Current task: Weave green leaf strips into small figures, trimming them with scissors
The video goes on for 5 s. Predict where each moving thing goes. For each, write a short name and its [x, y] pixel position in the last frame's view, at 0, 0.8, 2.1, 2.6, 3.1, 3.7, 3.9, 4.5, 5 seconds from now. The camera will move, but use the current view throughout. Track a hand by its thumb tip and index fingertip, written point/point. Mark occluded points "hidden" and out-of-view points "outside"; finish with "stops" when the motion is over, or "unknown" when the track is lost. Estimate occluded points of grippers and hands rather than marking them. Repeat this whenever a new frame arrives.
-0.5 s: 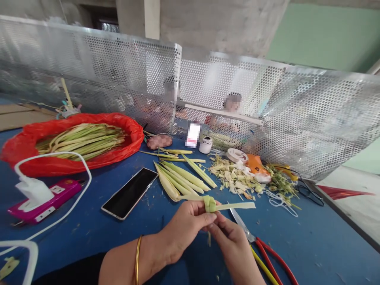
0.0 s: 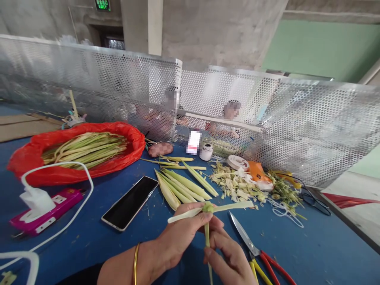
woven green leaf-strip figure: [207, 208] [210, 215] [227, 257] [222, 234] [219, 246] [223, 259] [214, 215] [217, 220] [211, 215]
left hand: [212, 211]/[209, 206] [216, 223]/[213, 221] [231, 257]/[234, 272] [223, 234]/[230, 247] [228, 241]/[230, 258] [228, 251]/[231, 266] [220, 217]/[224, 218] [225, 221]/[225, 233] [220, 218]/[216, 216]
right hand: [203, 244]/[208, 264] [216, 227]/[218, 240] [217, 226]/[221, 242] [230, 214]/[231, 227] [222, 218]/[224, 232] [227, 213]/[228, 225] [224, 213]/[220, 216] [210, 234]/[211, 252] [222, 227]/[222, 225]

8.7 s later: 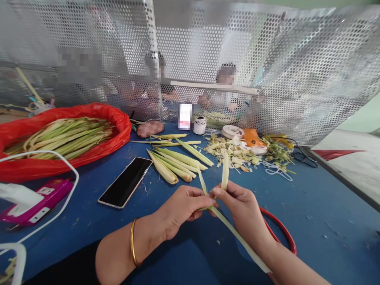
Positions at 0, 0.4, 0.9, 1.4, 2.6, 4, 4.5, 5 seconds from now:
woven green leaf-strip figure: [212, 204] [213, 208] [207, 184] [206, 185] [203, 189] [214, 212] [209, 190] [207, 191]
left hand: [219, 199]/[218, 209] [222, 204]/[218, 216] [213, 187]/[213, 180] [217, 189]/[215, 185] [214, 189]/[210, 190] [221, 208]/[221, 222] [212, 193]/[214, 187] [211, 194]/[212, 188]
right hand: [211, 187]/[215, 197] [212, 185]/[214, 195] [210, 199]/[211, 207] [208, 199]/[218, 218] [211, 199]/[214, 216] [215, 186]/[218, 194] [207, 200]/[214, 212] [209, 200]/[215, 216]

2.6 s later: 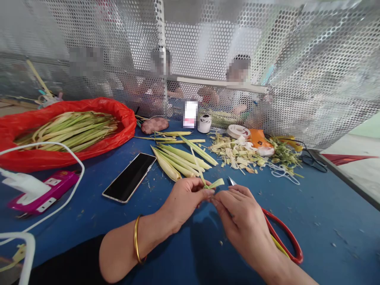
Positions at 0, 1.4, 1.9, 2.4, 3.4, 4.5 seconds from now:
woven green leaf-strip figure: [208, 188] [219, 212] [214, 190] [213, 190] [208, 187] [214, 188]
left hand: [220, 189]/[215, 190] [226, 209]/[226, 223] [218, 192]/[220, 187] [217, 193]/[218, 187] [216, 184]/[216, 185] [219, 188]/[214, 189]
right hand: [216, 199]/[219, 216] [221, 186]/[223, 194] [212, 200]/[219, 213] [214, 200]/[220, 217] [231, 189]/[227, 198] [213, 194]/[211, 204]

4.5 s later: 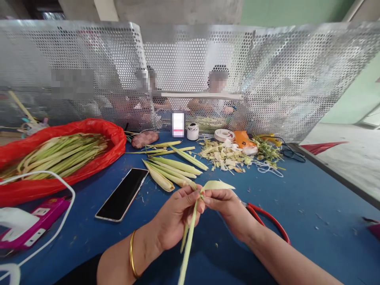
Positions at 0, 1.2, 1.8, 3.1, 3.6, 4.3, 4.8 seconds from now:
woven green leaf-strip figure: [201, 192] [206, 200] [198, 191] [197, 190] [203, 197] [205, 195] [209, 197]
left hand: [204, 192]/[202, 194] [211, 201]/[211, 206] [203, 189]/[204, 188] [202, 187]/[202, 189] [207, 196]/[210, 198] [211, 204]/[214, 195] [209, 202]/[204, 189]
right hand: [201, 198]/[200, 209] [208, 188]/[208, 199] [223, 184]/[227, 175] [208, 194]/[208, 200] [211, 184]/[208, 193] [206, 188]/[206, 192] [211, 190]/[215, 201]

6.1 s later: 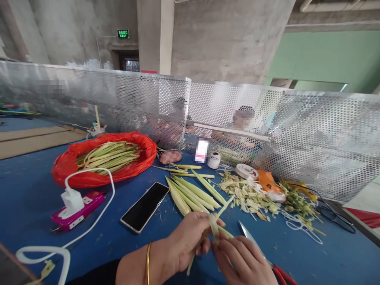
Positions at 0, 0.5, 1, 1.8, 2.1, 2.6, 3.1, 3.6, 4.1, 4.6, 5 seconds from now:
woven green leaf-strip figure: [215, 226] [211, 222] [221, 233] [226, 228] [217, 220] [217, 221] [225, 231] [219, 219] [222, 223] [221, 225] [223, 228]
left hand: [218, 214]/[224, 224] [217, 214]/[221, 220] [227, 226]/[232, 237] [232, 241]/[232, 224] [225, 222]/[221, 219] [224, 227]/[219, 220] [234, 245]/[234, 237] [226, 223]/[219, 221] [232, 226]/[223, 225] [230, 226]/[223, 225] [229, 225]/[222, 222]

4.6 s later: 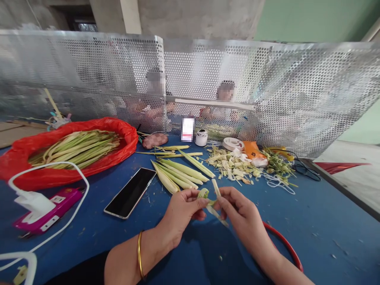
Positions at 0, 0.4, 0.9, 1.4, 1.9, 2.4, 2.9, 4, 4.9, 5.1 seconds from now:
woven green leaf-strip figure: [206, 199] [207, 200] [210, 201] [211, 204] [220, 228] [222, 235] [210, 208] [206, 194] [207, 199] [205, 201]
left hand: [214, 198]/[208, 198] [213, 197]/[207, 195] [214, 204]/[211, 201] [212, 209]/[216, 207] [219, 233]/[224, 241] [228, 244]/[217, 252] [221, 211]/[218, 217] [212, 200]/[215, 207] [211, 206]/[211, 207] [218, 208]/[212, 207]
right hand: [219, 196]/[214, 198] [218, 208]/[220, 219] [219, 209]/[220, 220] [215, 201]/[217, 205] [213, 204]/[220, 210] [220, 193]/[227, 204] [216, 193]/[218, 205] [203, 209]/[204, 219] [219, 205]/[212, 206] [218, 206]/[213, 217]

